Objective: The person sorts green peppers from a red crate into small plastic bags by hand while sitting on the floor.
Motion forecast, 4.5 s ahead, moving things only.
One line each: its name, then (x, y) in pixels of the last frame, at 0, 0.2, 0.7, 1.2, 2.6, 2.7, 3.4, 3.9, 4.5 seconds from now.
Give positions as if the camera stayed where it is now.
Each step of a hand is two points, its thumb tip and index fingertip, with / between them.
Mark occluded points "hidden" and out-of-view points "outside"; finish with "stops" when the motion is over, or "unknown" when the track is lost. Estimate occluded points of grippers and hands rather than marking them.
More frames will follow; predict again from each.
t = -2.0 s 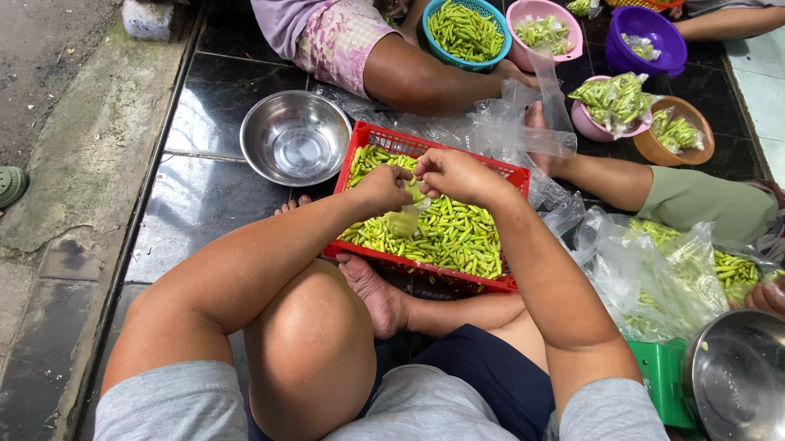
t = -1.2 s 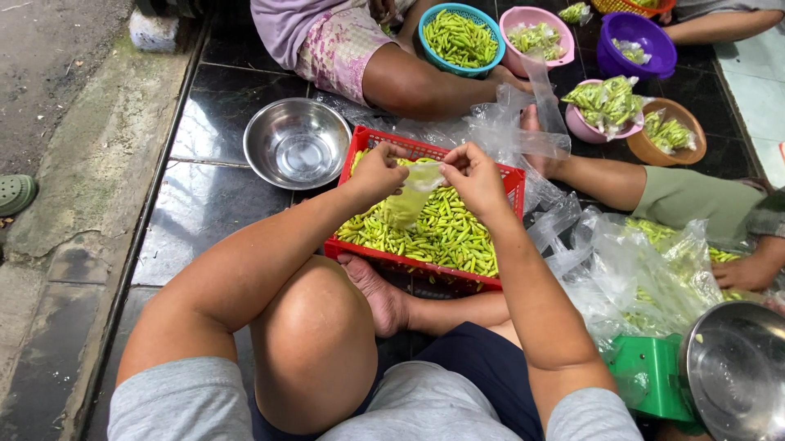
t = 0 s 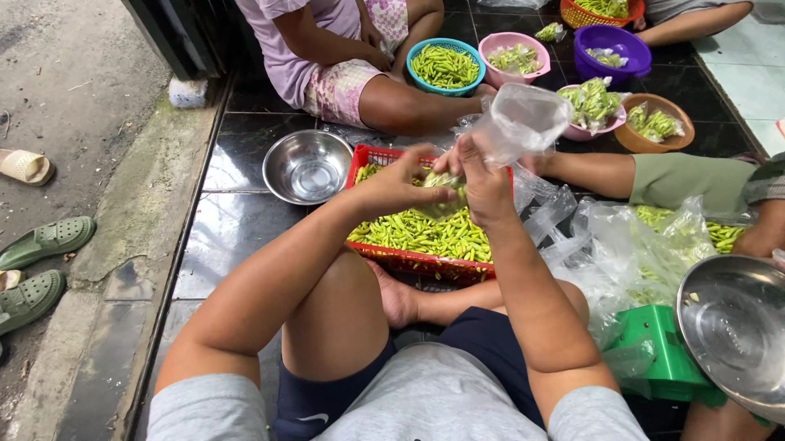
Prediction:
small clear plastic bag of green peppers: (460, 172) (453, 172) (406, 125) (456, 218) (429, 197) (432, 203) (434, 209) (433, 209) (426, 227)
left hand: (456, 195)/(432, 152) (440, 183)/(424, 159) (393, 118)/(424, 139) (433, 222)/(452, 149) (429, 189)/(432, 131) (431, 193)/(444, 145) (434, 194)/(428, 180) (438, 185)/(433, 171) (430, 189)/(426, 188)
right hand: (468, 134)/(452, 170) (459, 125)/(440, 147) (414, 180)/(407, 146) (440, 193)/(430, 185) (438, 195)/(465, 137) (428, 199)/(451, 134) (430, 192)/(440, 185) (435, 182)/(452, 185) (424, 232)/(428, 182)

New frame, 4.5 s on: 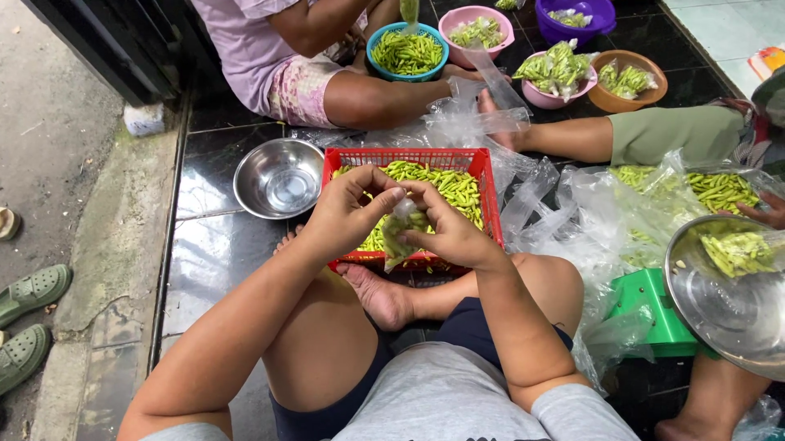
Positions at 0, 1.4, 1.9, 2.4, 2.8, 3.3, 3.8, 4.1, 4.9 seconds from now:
small clear plastic bag of green peppers: (402, 230) (437, 237) (490, 63) hidden hidden hidden hidden hidden hidden
small clear plastic bag for green peppers: hidden hidden hidden hidden hidden (445, 89) (481, 83) (434, 126) (399, 191)
left hand: (399, 191)/(395, 190) (386, 190)/(384, 168) (392, 195)/(392, 174) (396, 207)/(397, 178) (398, 212)/(401, 188) (378, 184)/(371, 162) (368, 170)/(367, 120) (383, 174)/(376, 173) (392, 189)/(388, 187)
right hand: (402, 235)/(397, 183) (443, 231)/(437, 225) (528, 44)/(507, 77) (483, 168)/(489, 163) (452, 152)/(453, 139) (443, 95)/(454, 80) (571, 24)/(590, 13) (500, 83)/(544, 62) (411, 194)/(414, 181)

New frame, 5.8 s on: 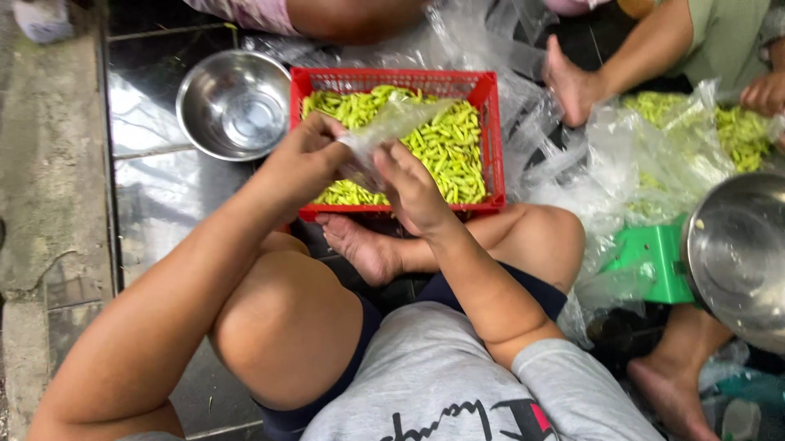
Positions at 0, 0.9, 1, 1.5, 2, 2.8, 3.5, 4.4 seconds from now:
small clear plastic bag for green peppers: (386, 135) (387, 130) (377, 155) (387, 151) (382, 141) (393, 144) (374, 117) (336, 142)
left hand: (350, 148)/(348, 132) (371, 156)/(371, 137) (367, 158)/(365, 137) (386, 171)/(392, 129) (376, 148)/(388, 122) (377, 147)/(362, 139) (397, 156)/(406, 93) (355, 159)/(338, 123)
right hand: (375, 150)/(360, 145) (387, 154)/(384, 148) (396, 152)/(390, 150) (392, 156)/(411, 127) (398, 153)/(416, 122) (398, 148)/(409, 114) (376, 133)/(386, 129) (351, 167)/(359, 146)

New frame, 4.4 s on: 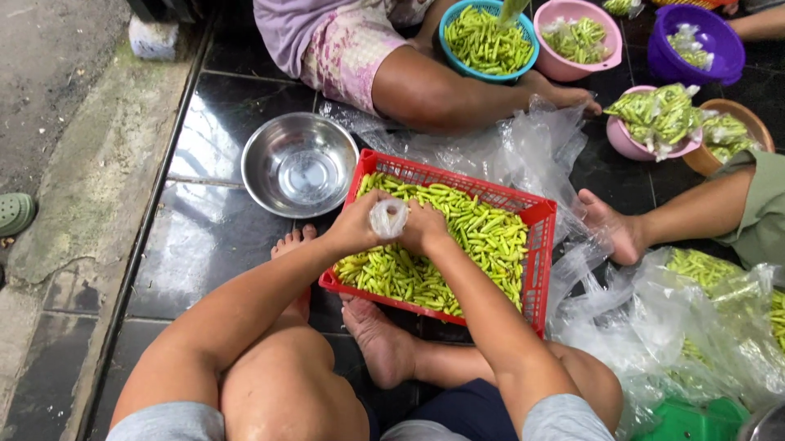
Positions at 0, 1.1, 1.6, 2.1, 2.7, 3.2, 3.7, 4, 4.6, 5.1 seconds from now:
small clear plastic bag for green peppers: (389, 218) (401, 224) (406, 220) (399, 215) (403, 220) (403, 222) (403, 225) (399, 244) (385, 250) (406, 247)
left hand: (403, 240)/(396, 200) (419, 251)/(404, 211) (430, 245)/(414, 204) (425, 232)/(407, 197) (422, 245)/(410, 208) (422, 245)/(408, 209) (423, 247)/(411, 205) (405, 266)/(404, 228) (389, 238)/(389, 231) (404, 239)/(397, 236)
right hand: (390, 236)/(402, 217) (408, 236)/(395, 201) (405, 228)/(380, 202) (400, 259)/(417, 234) (436, 249)/(429, 241) (421, 237)/(402, 204) (408, 230)/(405, 227) (434, 239)/(435, 223) (427, 258)/(427, 244) (422, 251)/(421, 235)

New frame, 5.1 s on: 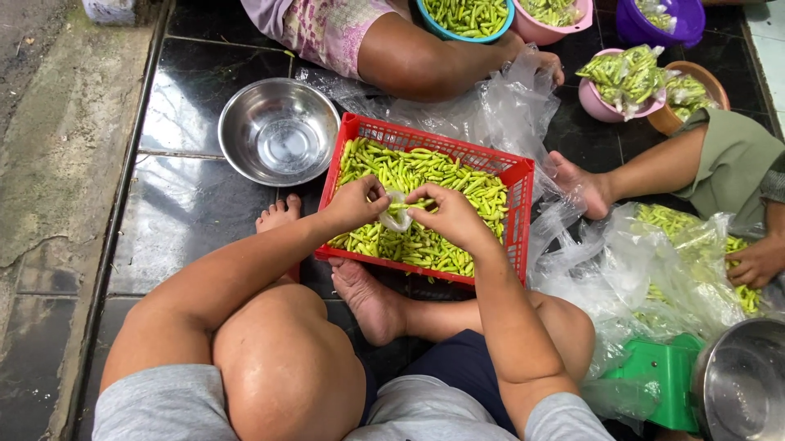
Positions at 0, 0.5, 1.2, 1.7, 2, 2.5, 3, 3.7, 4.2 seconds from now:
small clear plastic bag for green peppers: (395, 213) (394, 209) (394, 210) (396, 214) (390, 218) (401, 212) (411, 212) (393, 211) (409, 186)
left hand: (392, 205)/(385, 203) (386, 199)/(383, 197) (389, 198)/(382, 196) (391, 203)/(388, 198) (383, 203)/(380, 197) (381, 202)/(400, 196) (403, 211)/(403, 202) (389, 191)/(397, 174) (380, 153)/(394, 138)
right hand: (411, 213)/(410, 198) (410, 196)/(398, 178) (423, 239)/(421, 220) (408, 203)/(404, 185) (406, 211)/(392, 197) (414, 202)/(417, 193) (426, 199)/(428, 191) (405, 207)/(409, 194) (439, 178)/(450, 152)

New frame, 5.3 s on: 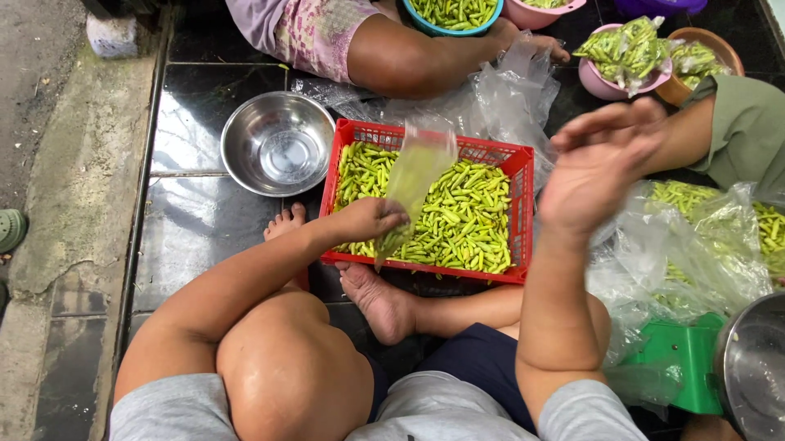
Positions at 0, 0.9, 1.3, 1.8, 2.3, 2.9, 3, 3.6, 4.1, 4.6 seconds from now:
small clear plastic bag for green peppers: (411, 190) (417, 146) (454, 250) (454, 226) (452, 226) (452, 232) (454, 233) (445, 243) (440, 239) (436, 266)
left hand: (404, 218)/(406, 222) (402, 140)/(434, 154) (432, 265)/(479, 202) (442, 235)/(471, 174) (448, 204)/(426, 143) (457, 226)/(483, 193) (455, 224)/(479, 203) (446, 218)/(456, 195) (445, 206)/(439, 191) (436, 198)/(435, 161)
right hand: (649, 144)/(638, 108) (458, 202)/(425, 187) (431, 217)/(430, 218) (437, 216)/(437, 217) (443, 224)/(446, 217) (449, 223)/(461, 214) (453, 221)/(464, 218) (448, 224)/(461, 225) (431, 259)/(443, 210) (436, 271)/(429, 256)

